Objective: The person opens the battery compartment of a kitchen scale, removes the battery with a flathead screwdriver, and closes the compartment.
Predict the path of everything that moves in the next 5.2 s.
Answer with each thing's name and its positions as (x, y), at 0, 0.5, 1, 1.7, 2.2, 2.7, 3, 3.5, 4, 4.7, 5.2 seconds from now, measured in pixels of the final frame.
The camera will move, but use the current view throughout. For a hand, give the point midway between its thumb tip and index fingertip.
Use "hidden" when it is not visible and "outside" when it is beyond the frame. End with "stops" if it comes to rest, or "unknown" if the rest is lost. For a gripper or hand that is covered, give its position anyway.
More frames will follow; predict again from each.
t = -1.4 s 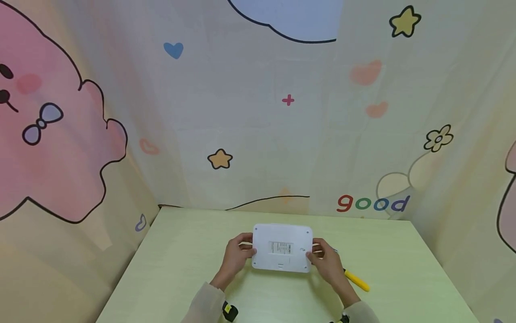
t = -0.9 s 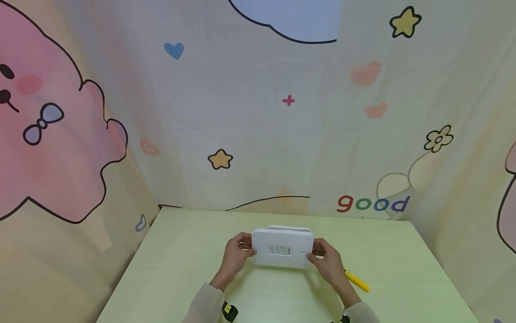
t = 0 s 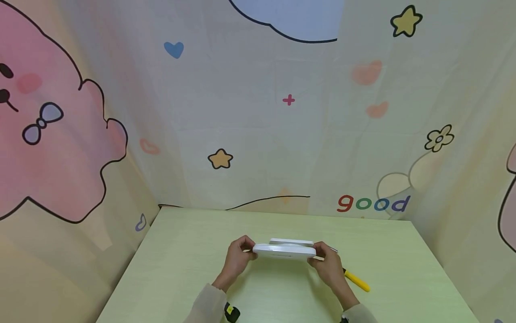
white digital kitchen scale: (284, 249) (284, 251) (283, 253) (283, 253) (283, 253) (283, 255) (282, 256) (281, 260) stops
right hand: (308, 249) (308, 249) (307, 249) (308, 251) (308, 251) (311, 248) (310, 250) (307, 255) (307, 257) (307, 259) (310, 266)

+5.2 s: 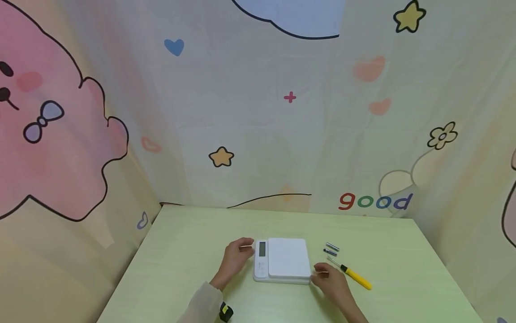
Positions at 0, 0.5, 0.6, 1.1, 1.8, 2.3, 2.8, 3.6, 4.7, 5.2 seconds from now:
left hand: (257, 239) (259, 235) (259, 235) (263, 236) (263, 237) (262, 240) (260, 243) (258, 252) (258, 268) (259, 274)
right hand: (311, 264) (310, 271) (310, 271) (309, 271) (309, 271) (310, 270) (310, 266) (309, 256) (304, 244) (300, 241)

